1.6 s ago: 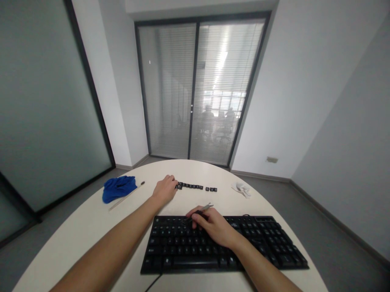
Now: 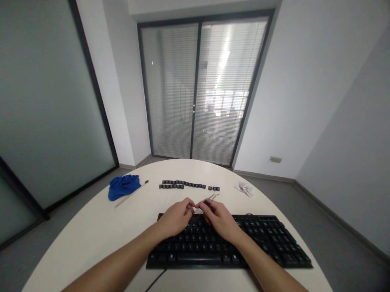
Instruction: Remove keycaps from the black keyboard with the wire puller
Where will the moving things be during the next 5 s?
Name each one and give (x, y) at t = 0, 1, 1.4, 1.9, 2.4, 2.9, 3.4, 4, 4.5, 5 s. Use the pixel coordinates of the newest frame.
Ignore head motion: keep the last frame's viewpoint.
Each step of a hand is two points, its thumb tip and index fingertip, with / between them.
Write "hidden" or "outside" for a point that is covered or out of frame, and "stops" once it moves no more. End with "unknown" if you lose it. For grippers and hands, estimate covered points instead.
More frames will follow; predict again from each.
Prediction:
wire keycap puller: (208, 202) (204, 206) (201, 208) (204, 202) (198, 211) (206, 201) (207, 203) (204, 205) stops
black keycap: hidden hidden hidden hidden hidden (192, 213) (192, 211) (176, 205) (184, 199) (187, 188)
left hand: (191, 208)/(195, 207) (187, 222)/(194, 220) (188, 223)/(191, 220) (187, 223)/(191, 221) (188, 224)/(193, 218) (194, 219)/(196, 219) (197, 214)/(202, 221) (179, 208)/(183, 207) (186, 200)/(186, 201) (189, 188)/(190, 190)
right hand: (200, 203)/(197, 209) (198, 208)/(197, 219) (195, 212)/(195, 223) (198, 202)/(196, 212) (192, 214)/(191, 221) (200, 202)/(195, 211) (200, 204)/(194, 212) stops

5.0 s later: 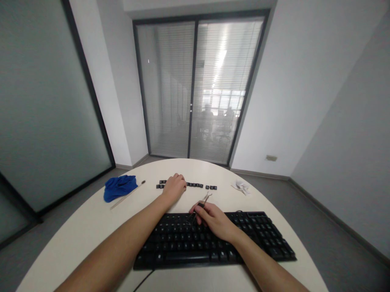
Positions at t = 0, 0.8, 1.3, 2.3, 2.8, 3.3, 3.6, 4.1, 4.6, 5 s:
wire keycap puller: (201, 204) (204, 201) (204, 201) (200, 204) (200, 204) (200, 203) (207, 210) (208, 205) (205, 202) (206, 208)
left hand: (186, 187)/(187, 189) (188, 199)/(191, 199) (191, 223)/(196, 216) (192, 223)/(196, 215) (194, 224)/(197, 220) (195, 222)/(198, 220) (195, 222)/(198, 221) (196, 221)/(199, 220) (195, 222)/(197, 220) (194, 217)/(199, 217)
right hand: (195, 206)/(189, 213) (198, 201)/(194, 210) (200, 203)/(199, 213) (196, 206)/(196, 216) (196, 207)/(198, 218) (195, 206)/(198, 218) (194, 208)/(198, 220) (196, 204)/(199, 216) (196, 204)/(197, 212) (195, 210)/(194, 215)

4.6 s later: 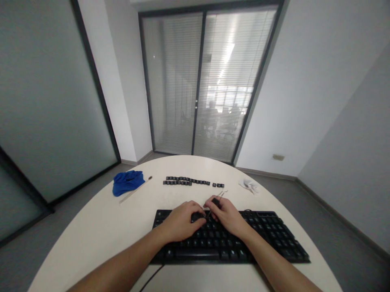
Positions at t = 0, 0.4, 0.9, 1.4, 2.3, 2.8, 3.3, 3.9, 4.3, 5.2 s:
black keycap: hidden (202, 210) (198, 206) (194, 201) (194, 200) (199, 193) (195, 186) stops
left hand: (204, 219)/(206, 217) (203, 214)/(208, 215) (201, 207)/(205, 207) (197, 203)/(200, 202) (196, 206)/(198, 206) (199, 195)/(201, 195) (196, 187)/(197, 187) (196, 185)/(198, 183) (200, 203)/(206, 203) (205, 219)/(209, 216)

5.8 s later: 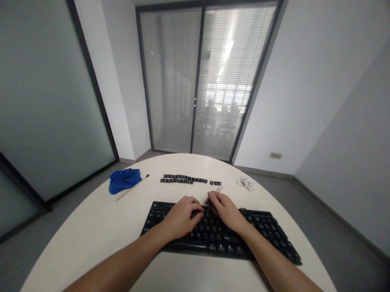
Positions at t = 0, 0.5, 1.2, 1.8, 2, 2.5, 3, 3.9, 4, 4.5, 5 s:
wire keycap puller: (213, 197) (212, 201) (214, 197) (211, 197) (212, 198) (211, 199) (214, 207) (212, 201) stops
black keycap: hidden hidden hidden hidden hidden (201, 203) (196, 205) (191, 203) (191, 201) (197, 193) (197, 186)
left hand: (203, 214)/(205, 214) (203, 215)/(205, 214) (204, 213)/(206, 213) (202, 212)/(204, 208) (202, 211)/(204, 207) (200, 202)/(204, 209) (199, 203)/(202, 208) (193, 206)/(195, 203) (192, 203)/(195, 201) (196, 194)/(199, 193) (196, 186)/(198, 188)
right hand: (209, 192)/(209, 206) (205, 201)/(206, 211) (208, 192)/(207, 205) (209, 192)/(208, 203) (208, 195)/(211, 211) (208, 196)/(208, 212) (203, 209)/(199, 213) (205, 202)/(199, 208) (204, 202)/(199, 208) (204, 203)/(203, 214) (204, 203)/(199, 211)

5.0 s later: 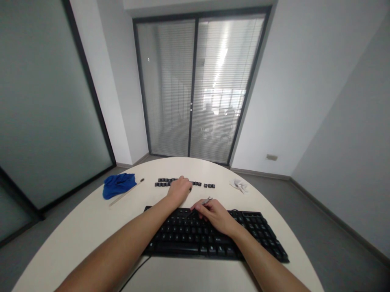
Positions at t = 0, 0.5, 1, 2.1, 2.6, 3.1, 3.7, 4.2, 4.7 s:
black keycap: hidden hidden hidden hidden hidden (196, 209) (193, 204) (188, 202) (185, 205)
left hand: (189, 190)/(192, 191) (190, 186)/(192, 187) (188, 186)/(192, 185) (200, 220)/(203, 217) (198, 212)/(198, 215) (196, 212)/(200, 209) (193, 200)/(197, 208) (192, 200)/(196, 204) (187, 205)/(192, 205)
right hand: (195, 205)/(190, 213) (195, 204)/(190, 212) (196, 201)/(193, 212) (199, 202)/(204, 213) (205, 191)/(200, 200) (205, 191)/(199, 199) (202, 195)/(195, 203) (200, 201)/(195, 210) (198, 202)/(195, 211)

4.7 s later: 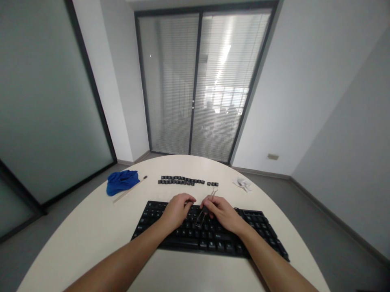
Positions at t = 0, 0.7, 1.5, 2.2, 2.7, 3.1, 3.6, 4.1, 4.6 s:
black keycap: (190, 203) (194, 197) (198, 184) stops
left hand: (192, 202)/(196, 203) (193, 200)/(198, 200) (198, 186)/(199, 187) (193, 191)/(197, 189) (200, 215)/(202, 210) (201, 215)/(205, 209) (199, 214)/(200, 212) (198, 211)/(201, 211) (197, 204)/(202, 205)
right hand: (204, 200)/(200, 209) (204, 200)/(200, 209) (203, 201)/(201, 211) (210, 192)/(208, 203) (209, 194)/(212, 206) (201, 202)/(203, 210) (205, 195)/(208, 207) (206, 194)/(204, 203) (207, 194)/(201, 203)

